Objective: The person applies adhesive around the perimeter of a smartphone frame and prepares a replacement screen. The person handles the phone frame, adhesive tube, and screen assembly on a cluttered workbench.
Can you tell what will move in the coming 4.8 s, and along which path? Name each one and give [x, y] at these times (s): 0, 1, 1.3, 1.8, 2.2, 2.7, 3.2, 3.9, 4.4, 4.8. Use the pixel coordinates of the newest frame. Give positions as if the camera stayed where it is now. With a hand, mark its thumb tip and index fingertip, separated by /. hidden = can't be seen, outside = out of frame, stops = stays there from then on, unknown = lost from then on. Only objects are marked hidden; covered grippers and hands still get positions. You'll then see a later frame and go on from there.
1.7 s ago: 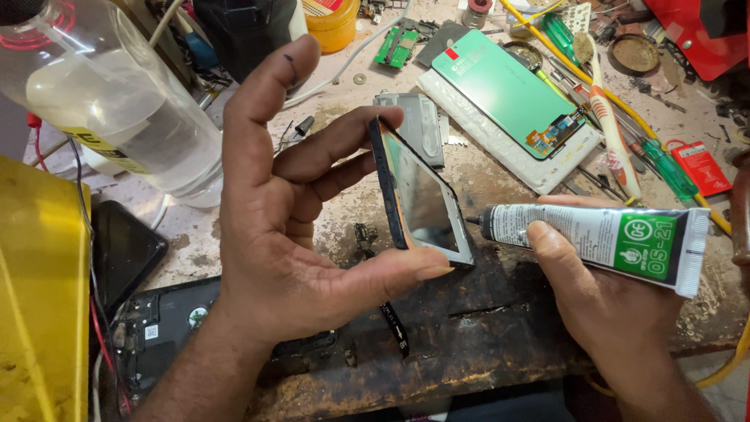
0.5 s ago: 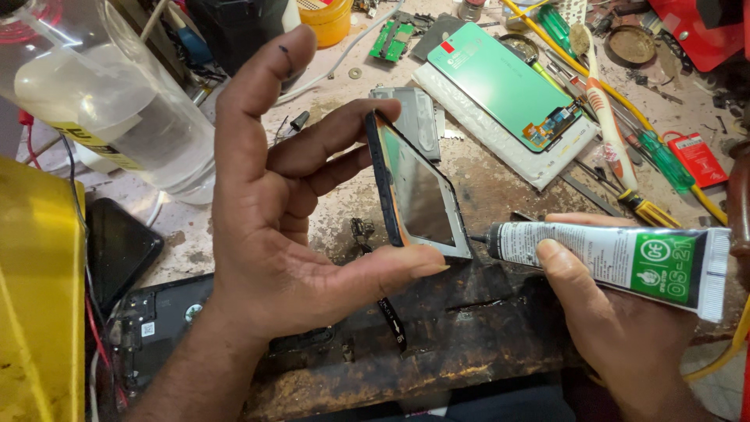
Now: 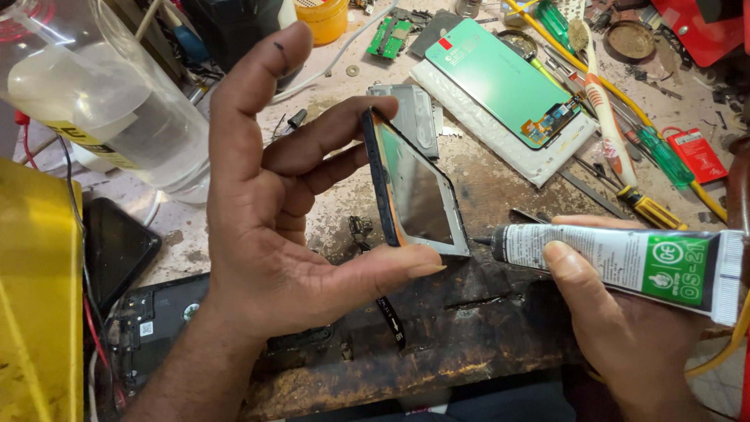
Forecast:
smartphone frame: [415, 188] [417, 192] [422, 197] [429, 201] [435, 206] [453, 217] [462, 228] [455, 257] [433, 231] [421, 241]
white and green adhesive tube: [616, 260] [617, 262] [615, 259] [623, 263] [627, 263] [676, 254] [651, 275] [610, 234] [582, 199] [551, 195]
left hand: [424, 272]/[280, 68] [428, 284]/[288, 69] [431, 294]/[291, 76] [433, 300]/[295, 78] [432, 308]/[295, 81] [472, 331]/[401, 176] [492, 327]/[377, 220] [358, 196]/[425, 225] [380, 209]/[367, 169] [380, 213]/[371, 142]
right hand: [555, 251]/[566, 228] [558, 255]/[569, 234] [559, 252]/[571, 231] [561, 254]/[572, 235] [571, 257]/[578, 236] [652, 241]/[646, 215] [652, 262]/[629, 222] [615, 224]/[583, 188] [590, 187]/[551, 160] [559, 183]/[522, 160]

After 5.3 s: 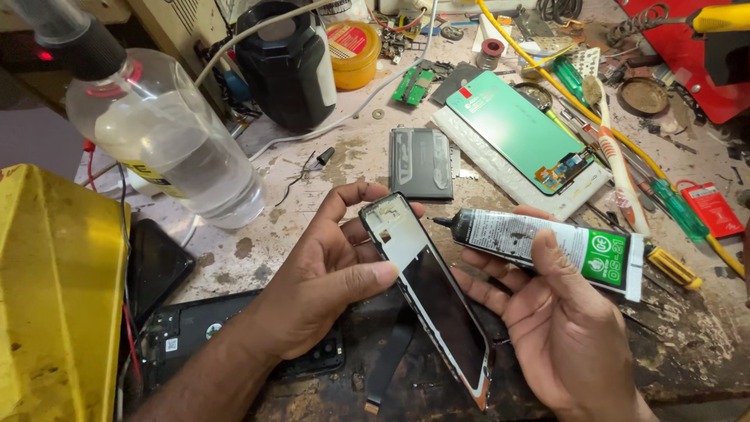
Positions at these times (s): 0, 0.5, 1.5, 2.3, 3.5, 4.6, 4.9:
smartphone frame: [427, 294] [421, 284] stops
white and green adhesive tube: [548, 246] [523, 214] [510, 219] [512, 233] [537, 264] [561, 299] [571, 309]
left hand: [387, 268]/[386, 189] [381, 248]/[391, 195] [381, 251]/[388, 194] [380, 250]/[389, 197] [378, 248]/[390, 199] stops
right hand: [553, 237]/[511, 214] [482, 222]/[491, 181] [464, 222]/[476, 188] [470, 234]/[478, 202] [492, 264]/[502, 230] [510, 294]/[522, 256] [520, 303]/[529, 267]

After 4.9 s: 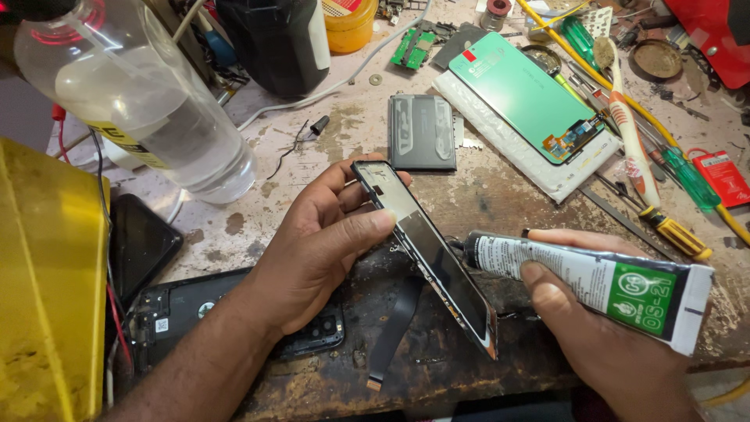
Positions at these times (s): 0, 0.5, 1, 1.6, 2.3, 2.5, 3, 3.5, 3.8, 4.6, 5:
smartphone frame: [424, 254] [425, 255] [424, 255] [424, 253] [424, 254] [424, 253] [424, 253] [420, 248] [421, 239] [403, 224] [404, 223]
white and green adhesive tube: [587, 280] [598, 299] [611, 316] [624, 332] [640, 353] [645, 357] [653, 365] [651, 360] [637, 338] [650, 287] [637, 289]
left hand: [383, 214]/[394, 169] [383, 215]/[394, 167] [383, 217]/[394, 171] [382, 215]/[393, 170] [384, 217]/[395, 171] [384, 216]/[397, 172] [383, 218]/[394, 168] [387, 243]/[375, 136] [393, 260]/[371, 125] [358, 205]/[359, 134] [360, 208]/[360, 129]
right hand: [532, 275]/[542, 238] [543, 295]/[554, 257] [547, 311]/[562, 276] [556, 321]/[568, 288] [574, 338]/[581, 306] [577, 342]/[586, 309] [587, 350]/[594, 320] [576, 340]/[585, 311] [570, 324]/[582, 295] [585, 301]/[592, 267] [578, 300]/[588, 269]

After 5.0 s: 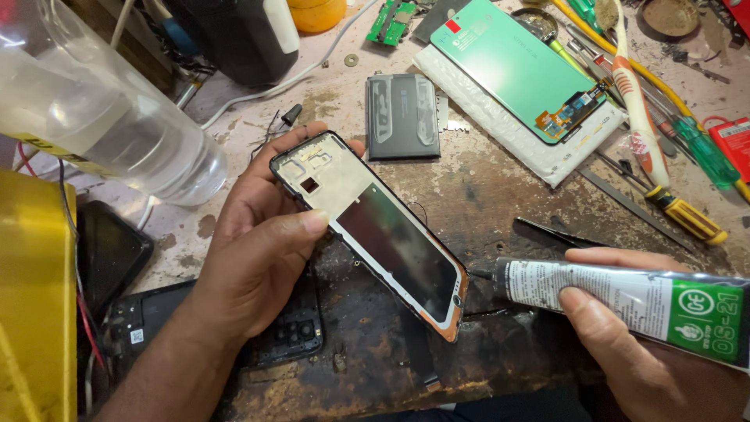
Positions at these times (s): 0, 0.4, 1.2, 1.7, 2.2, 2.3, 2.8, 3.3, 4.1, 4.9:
smartphone frame: [371, 231] [372, 236] [372, 198] [395, 190] [419, 200] [418, 198] [392, 166] [385, 173] stops
white and green adhesive tube: [628, 300] [647, 312] outside outside outside stops
green-backed replacement screen: [518, 69] [518, 69] [518, 69] [518, 69] [518, 69] [518, 69] [518, 69] [518, 69] [500, 66] [690, 179]
left hand: [316, 221]/[319, 129] [315, 231]/[316, 131] [308, 253]/[269, 102] [341, 254]/[292, 109] [340, 271]/[297, 102] [352, 266]/[306, 109] [348, 252]/[278, 134] [344, 257]/[270, 135] [164, 140]/[179, 211] [149, 162]/[124, 106]
right hand: [571, 299]/[583, 264] [582, 303]/[594, 262] outside [621, 234]/[688, 149] [501, 290]/[580, 101] [499, 276]/[558, 88] [476, 202]/[457, 6] [518, 71]/[554, 12] [489, 89]/[530, 16] [719, 127]/[649, 119]

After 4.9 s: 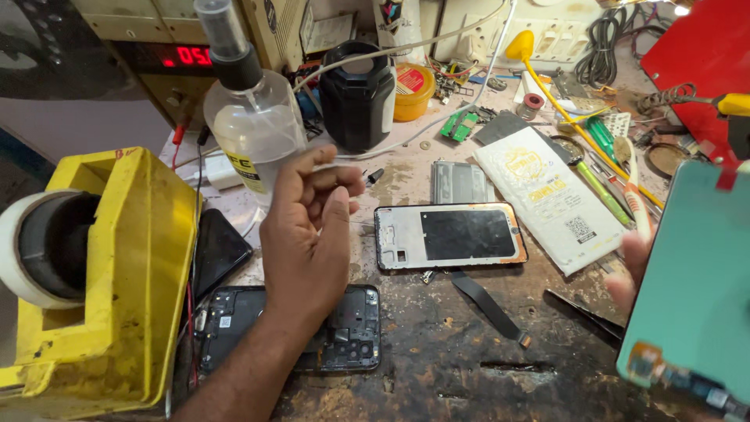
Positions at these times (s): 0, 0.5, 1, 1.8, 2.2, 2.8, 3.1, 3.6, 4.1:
green-backed replacement screen: [700, 287] [657, 307] [625, 268] [599, 245] [711, 307] [619, 274] [617, 271] [560, 286] [555, 285]
left hand: [340, 187]/[331, 151] [379, 198]/[360, 222] [565, 346]/[569, 271] [518, 274]/[520, 268] [547, 324]/[589, 307] [553, 319]/[565, 289] [572, 312]/[575, 181] [551, 238]/[564, 214] [561, 247]/[564, 208]
right hand: [719, 247]/[667, 233] [739, 310]/[649, 239] [680, 257]/[634, 226] [632, 272]/[617, 256] [704, 323]/[669, 246] [703, 282]/[662, 242] [671, 255]/[665, 209] [554, 202]/[584, 174] [549, 209]/[580, 173]

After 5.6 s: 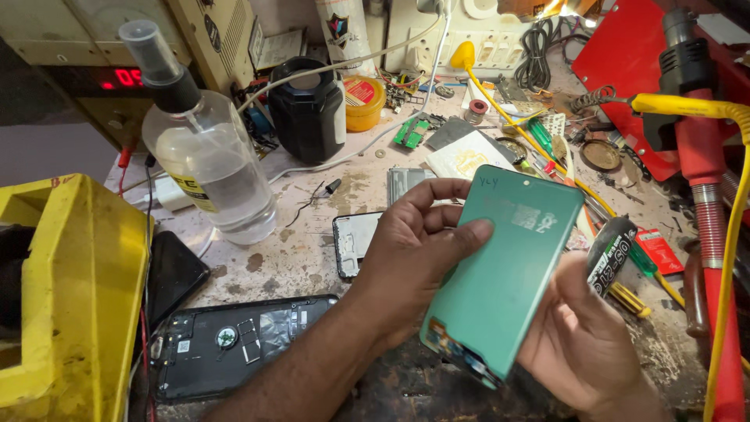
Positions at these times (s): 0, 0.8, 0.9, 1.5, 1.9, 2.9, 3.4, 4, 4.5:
green-backed replacement screen: [503, 273] [544, 245] [535, 250] [532, 247] [539, 253] [528, 258] [527, 254] [614, 249] [610, 269]
left hand: [488, 225]/[480, 191] [518, 265]/[492, 230] [513, 250]/[505, 246] [492, 239]/[493, 235] [511, 244]/[474, 236] [493, 240]/[494, 224] [490, 237]/[492, 210] [411, 249]/[375, 138] [370, 287]/[330, 155]
right hand: [579, 266]/[512, 251] [584, 255]/[562, 232] [573, 263]/[552, 240] [564, 263]/[545, 241] [576, 262]/[558, 243] [537, 298]/[536, 257] [583, 287]/[546, 244] [714, 259]/[598, 218] [671, 258]/[582, 220]

